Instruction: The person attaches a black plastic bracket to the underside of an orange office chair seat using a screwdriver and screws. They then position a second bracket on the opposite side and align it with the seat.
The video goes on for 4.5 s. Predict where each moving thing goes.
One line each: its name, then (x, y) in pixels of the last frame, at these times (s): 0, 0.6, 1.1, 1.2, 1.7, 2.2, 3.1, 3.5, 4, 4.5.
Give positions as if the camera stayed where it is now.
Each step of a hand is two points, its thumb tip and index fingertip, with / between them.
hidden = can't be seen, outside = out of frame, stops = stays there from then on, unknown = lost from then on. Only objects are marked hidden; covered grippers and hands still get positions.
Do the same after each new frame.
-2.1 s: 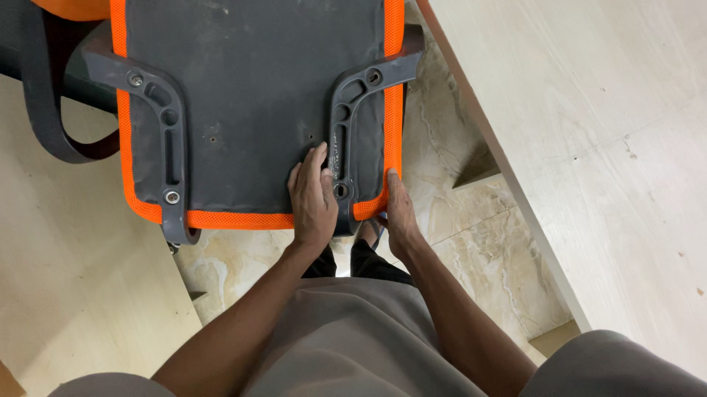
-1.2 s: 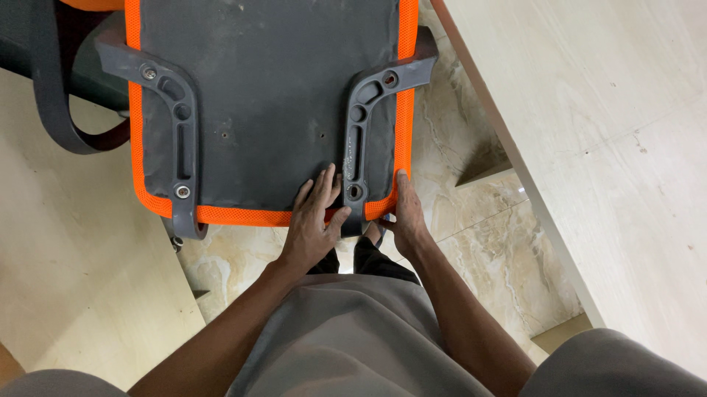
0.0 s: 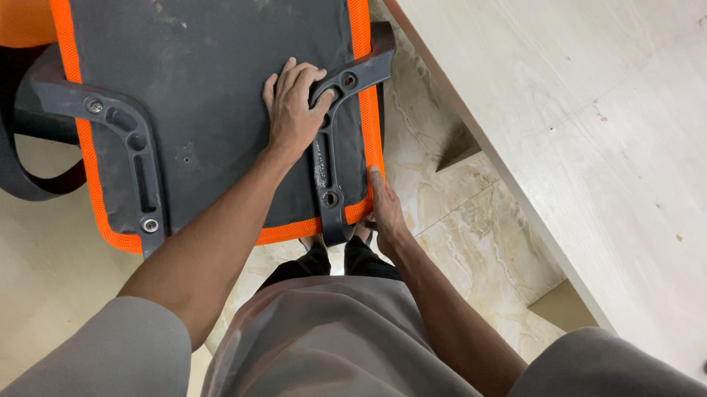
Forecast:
orange chair seat with black underside: (221, 105) (216, 105) (218, 103) (218, 103) (219, 106) (218, 108) (222, 108) (223, 113) (239, 97) (254, 81)
black plastic armrest bracket: (325, 119) (327, 115) (328, 116) (328, 116) (328, 119) (328, 122) (328, 123) (324, 126) (331, 114) (344, 100)
left hand: (330, 97)/(324, 78) (330, 91)/(325, 71) (328, 92)/(326, 73) (329, 92)/(327, 74) (331, 94)/(328, 76) (332, 96)/(327, 76) (315, 98)/(305, 73) (301, 120)/(299, 109) (308, 230)/(320, 247) (303, 191)/(304, 200)
right hand: (376, 170)/(367, 177) (375, 170)/(365, 179) (375, 168)/(362, 179) (375, 169)/(363, 179) (376, 171)/(368, 176) (380, 168)/(372, 173) (388, 164)/(371, 173) (385, 165)/(366, 173) (388, 162)/(371, 166) (391, 163)/(379, 159)

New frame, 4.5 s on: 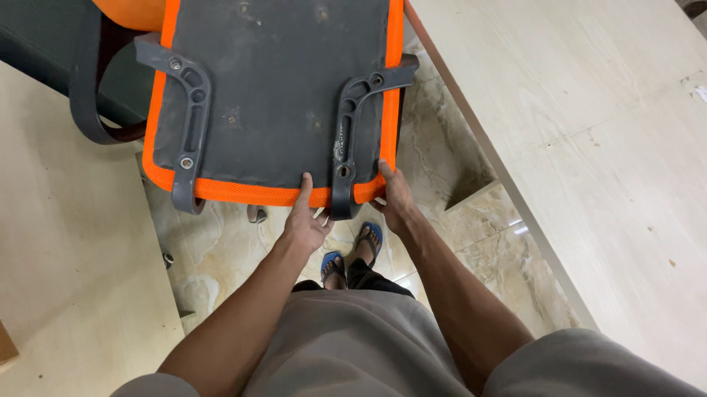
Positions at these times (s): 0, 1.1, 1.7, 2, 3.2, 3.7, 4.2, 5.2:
orange chair seat with black underside: (282, 86) (279, 102) (278, 99) (280, 91) (266, 96) (264, 97) (275, 94) (284, 85)
black plastic armrest bracket: (349, 108) (358, 104) (356, 107) (357, 98) (351, 92) (352, 93) (362, 92) (364, 86)
left hand: (306, 177)/(309, 195) (332, 183)/(337, 194) (331, 182)/(333, 196) (329, 176)/(332, 194) (334, 167)/(344, 179) (335, 168)/(343, 184) (336, 172)/(342, 189) (244, 177)/(261, 183)
right hand: (382, 162)/(375, 162) (399, 153)/(395, 148) (403, 155)/(401, 150) (404, 151)/(399, 147) (403, 162)/(400, 154) (399, 163)/(386, 168) (404, 157)/(389, 167) (395, 149)/(393, 148)

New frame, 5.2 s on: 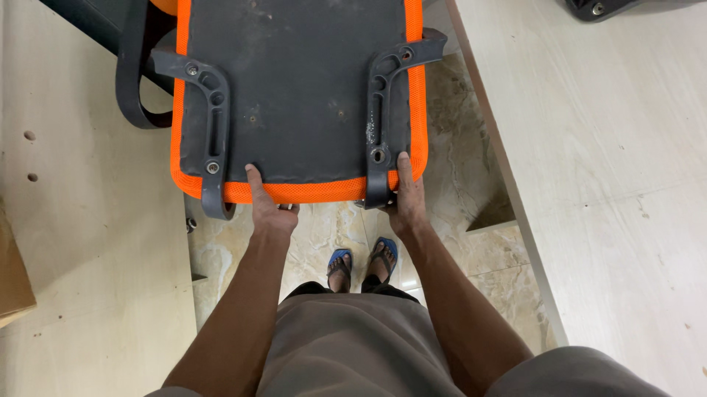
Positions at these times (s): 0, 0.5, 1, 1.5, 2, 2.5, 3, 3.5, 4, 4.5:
orange chair seat with black underside: (298, 77) (283, 88) (279, 96) (283, 99) (282, 95) (288, 86) (290, 89) (284, 73) (292, 58) (291, 72)
black plastic armrest bracket: (380, 86) (369, 94) (363, 105) (366, 109) (367, 104) (375, 92) (456, 147) (521, 206) (636, 233) (695, 193)
left hand: (247, 166)/(266, 174) (236, 185)/(258, 196) (239, 191)/(263, 189) (253, 185)/(273, 191) (256, 181)/(277, 188) (281, 174)/(292, 179) (327, 161)/(340, 172) (324, 151)/(337, 161) (323, 139)/(321, 159) (339, 145)/(352, 149)
right hand: (404, 155)/(403, 154) (390, 161)/(389, 160) (395, 165)/(393, 168) (401, 167)/(395, 175) (404, 163)/(399, 174) (363, 175)/(427, 156) (463, 166)/(480, 159) (591, 211)/(581, 198) outside (648, 281)/(658, 273)

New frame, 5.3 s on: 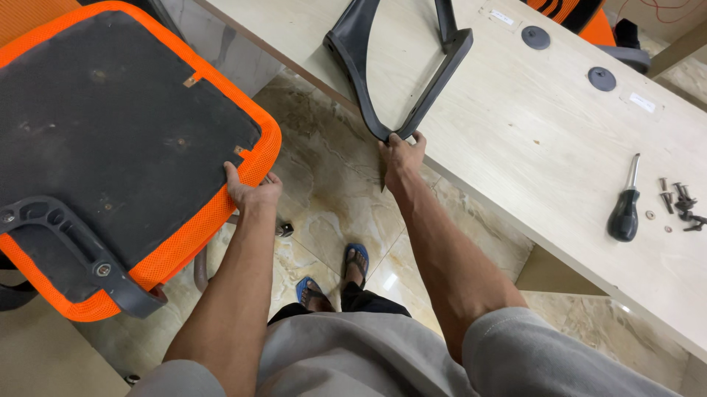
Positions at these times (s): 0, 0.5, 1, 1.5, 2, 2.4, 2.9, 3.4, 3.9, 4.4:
orange chair seat with black underside: (110, 152) (110, 165) (121, 190) (139, 198) (143, 195) (148, 198) (144, 200) (116, 196) (109, 199) (107, 203)
black plastic armrest bracket: (400, 55) (395, 98) stops
left hand: (225, 161)/(236, 171) (212, 179)/(235, 182) (220, 232)/(246, 236) (213, 258)/(223, 274) (205, 283)/(220, 301) (195, 293)/(209, 310) (189, 312)/(168, 358) (85, 320)/(55, 340) (99, 329)/(69, 364) (104, 334)/(88, 379)
right hand: (392, 136)/(412, 131) (352, 148)/(363, 153) (260, 193)/(259, 199) (274, 201)/(278, 206) (272, 205)/(279, 208) (275, 210)/(282, 221) (263, 217)/(272, 224) (208, 230)/(212, 229) (222, 240)/(224, 247) (237, 233)/(236, 241)

